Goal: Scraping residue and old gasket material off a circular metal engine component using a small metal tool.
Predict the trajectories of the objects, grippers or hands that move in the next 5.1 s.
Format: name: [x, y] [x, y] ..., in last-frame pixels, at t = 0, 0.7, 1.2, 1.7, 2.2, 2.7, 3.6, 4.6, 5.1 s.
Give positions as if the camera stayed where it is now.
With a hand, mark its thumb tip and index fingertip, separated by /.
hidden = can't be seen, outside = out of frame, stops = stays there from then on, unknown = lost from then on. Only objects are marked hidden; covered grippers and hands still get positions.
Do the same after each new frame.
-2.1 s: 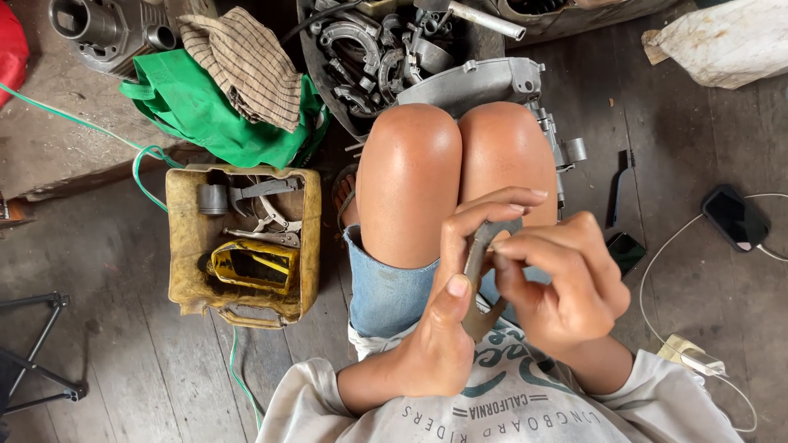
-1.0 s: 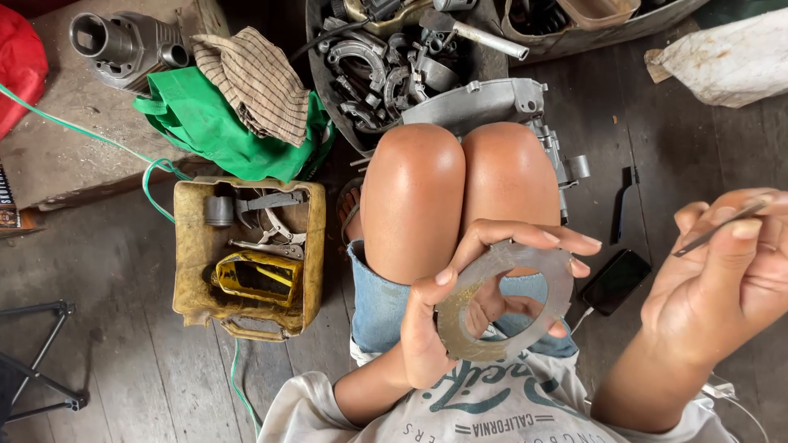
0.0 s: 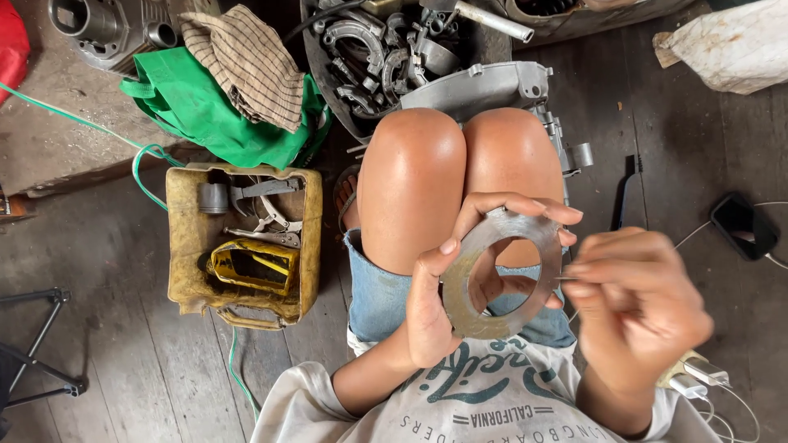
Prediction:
flat metal ring plate: [501, 274] [490, 277] [491, 281] [488, 279] [489, 281] [488, 279] [482, 273] stops
thin metal scraper blade: [574, 278] [483, 261] hidden hidden hidden hidden hidden hidden hidden
left hand: [454, 239]/[530, 208] [454, 241]/[521, 221] [458, 246]/[521, 227] [461, 245]/[520, 229] [462, 250]/[522, 231] [462, 248]/[517, 229] [459, 249]/[523, 203] [457, 252]/[516, 220] [458, 258]/[514, 227]
right hand: [565, 273]/[585, 272] [480, 264]/[493, 261] [483, 279]/[491, 279] [477, 276]/[486, 273] [474, 281]/[484, 277] [468, 297]/[475, 286] [470, 269]/[479, 272] [461, 279]/[468, 279] [460, 279]/[475, 273]

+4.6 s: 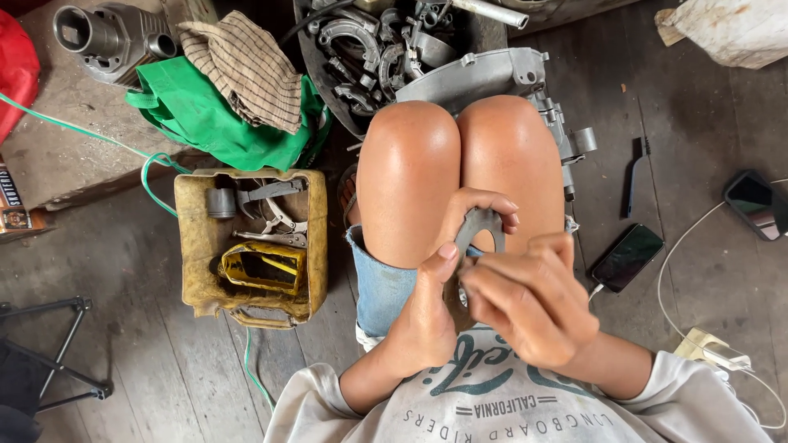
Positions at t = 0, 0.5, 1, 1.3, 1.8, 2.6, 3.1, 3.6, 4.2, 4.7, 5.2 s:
flat metal ring plate: [475, 267] [475, 271] [481, 270] [480, 267] [479, 267] [492, 269] [489, 274] [490, 269] [488, 265] [488, 270] [487, 272]
left hand: [451, 245]/[511, 211] [452, 251]/[509, 218] [456, 251]/[514, 223] [455, 245]/[512, 218] [456, 250]/[512, 215] [458, 238]/[529, 215] [462, 238]/[526, 228] [464, 233]/[526, 221] [468, 231]/[528, 218] [468, 236]/[528, 223] [467, 237]/[527, 225]
right hand: [461, 273]/[468, 272] [460, 273]/[473, 266] [457, 287]/[470, 284] [458, 287]/[469, 280] [458, 296]/[469, 284] [465, 299]/[477, 287] [468, 300]/[479, 290] [472, 286]/[483, 279] [473, 290]/[485, 278] [473, 289]/[485, 277] [469, 303]/[479, 294]

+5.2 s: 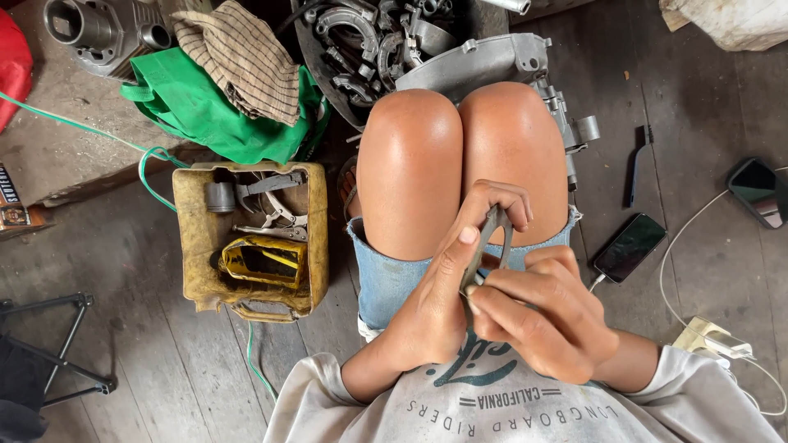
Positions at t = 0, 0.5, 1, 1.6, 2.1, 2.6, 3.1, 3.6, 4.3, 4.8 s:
flat metal ring plate: [486, 265] [491, 262] [493, 305] [497, 374] [408, 273] [408, 273] [432, 277] [414, 272] [386, 275] [397, 283]
thin metal scraper blade: hidden [477, 283] [686, 262] [777, 186] [627, 138] [505, 99] [409, 240] [428, 271] hidden hidden
left hand: [465, 230]/[526, 216] [470, 226]/[534, 214] [478, 222]/[548, 243] [484, 288]/[587, 321] [328, 219]/[457, 171] [339, 250]/[400, 172] [361, 244]/[418, 186] [341, 258]/[411, 151] [323, 295]/[405, 161] [351, 290]/[422, 190]
right hand: [467, 296]/[478, 288] [478, 289]/[489, 277] [732, 257]/[741, 251] [773, 183]/[779, 163] [767, 103]/[750, 97] [517, 119]/[510, 86] [432, 234]/[408, 233] [449, 289]/[433, 271] [419, 263]/[399, 253] [457, 249]/[446, 246]

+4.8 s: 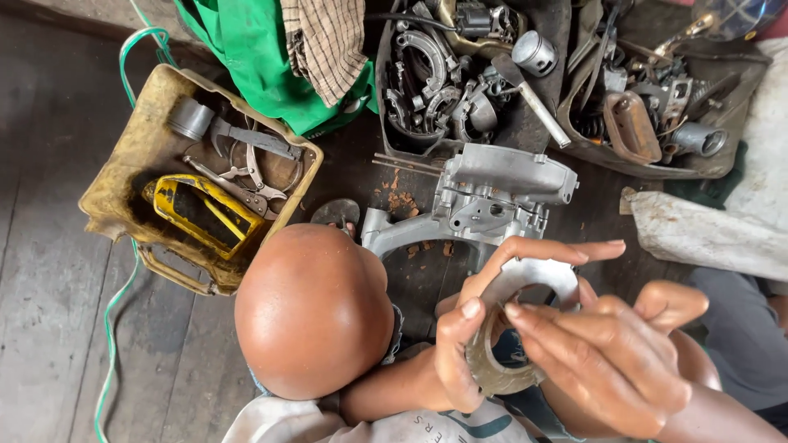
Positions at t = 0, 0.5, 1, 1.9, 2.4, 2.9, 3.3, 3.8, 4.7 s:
left hand: [481, 309]/[583, 262] [493, 320]/[588, 277] [496, 311]/[582, 279] [510, 318]/[589, 284] [509, 323]/[585, 287] [510, 330]/[585, 288] [512, 326]/[585, 282] [514, 329]/[588, 289] [505, 304]/[595, 293]
right hand: [520, 315]/[527, 309] [534, 335]/[532, 324] [531, 334]/[530, 325] [543, 328]/[544, 317] [541, 333]/[542, 321] [540, 334]/[543, 325] [535, 338]/[540, 328] [532, 344]/[532, 339] [526, 342]/[528, 335]

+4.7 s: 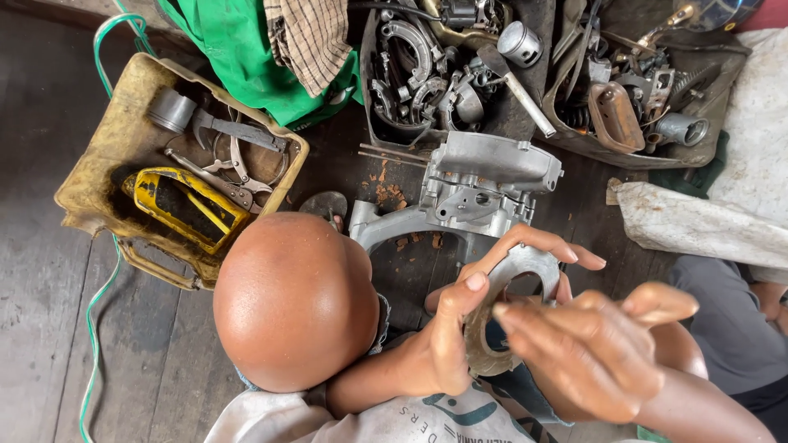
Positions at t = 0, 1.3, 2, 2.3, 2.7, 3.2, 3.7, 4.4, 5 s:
flat metal ring plate: [511, 310] [526, 330] [538, 337] [544, 337] [543, 308] [550, 327] stops
thin metal scraper blade: hidden hidden hidden [692, 311] [589, 337] [547, 312] [536, 322] hidden hidden
left hand: [480, 283]/[573, 264] [495, 288]/[590, 287] [486, 288]/[612, 302] [503, 294]/[616, 293] [537, 273]/[594, 219] [537, 272]/[606, 276] [542, 297]/[611, 278] stops
right hand: [510, 317]/[511, 311] [584, 337]/[584, 341] [714, 275]/[715, 274] [684, 302]/[698, 305] [599, 340]/[609, 339] [550, 320]/[587, 316] [550, 342]/[581, 351] [551, 368]/[589, 379] [540, 373]/[585, 387]

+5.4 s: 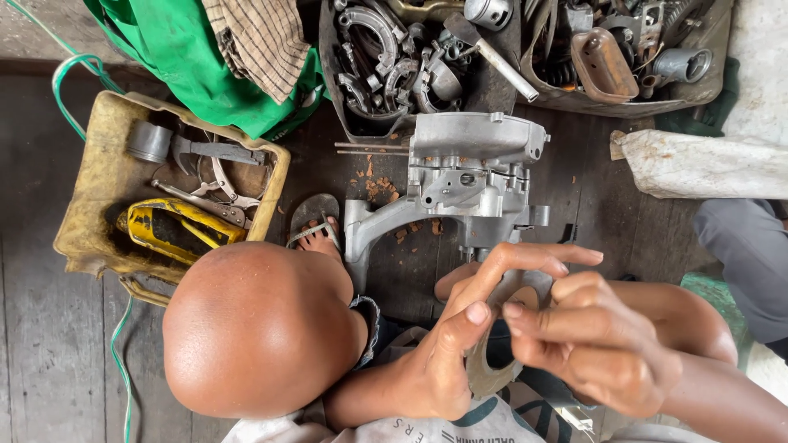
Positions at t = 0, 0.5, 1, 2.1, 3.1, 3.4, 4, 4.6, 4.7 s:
left hand: [489, 313]/[566, 272] [484, 318]/[565, 276] [482, 320]/[563, 271] [485, 314]/[559, 275] [479, 309]/[563, 280] [481, 306]/[563, 281] [483, 307]/[561, 292] stops
right hand: [521, 349]/[562, 362] [507, 384]/[540, 388] [511, 367]/[544, 369] [517, 363]/[529, 361] [510, 385]/[537, 387] [535, 380]/[527, 374] [550, 379]/[522, 368] [539, 373]/[542, 375] [524, 360]/[551, 369]

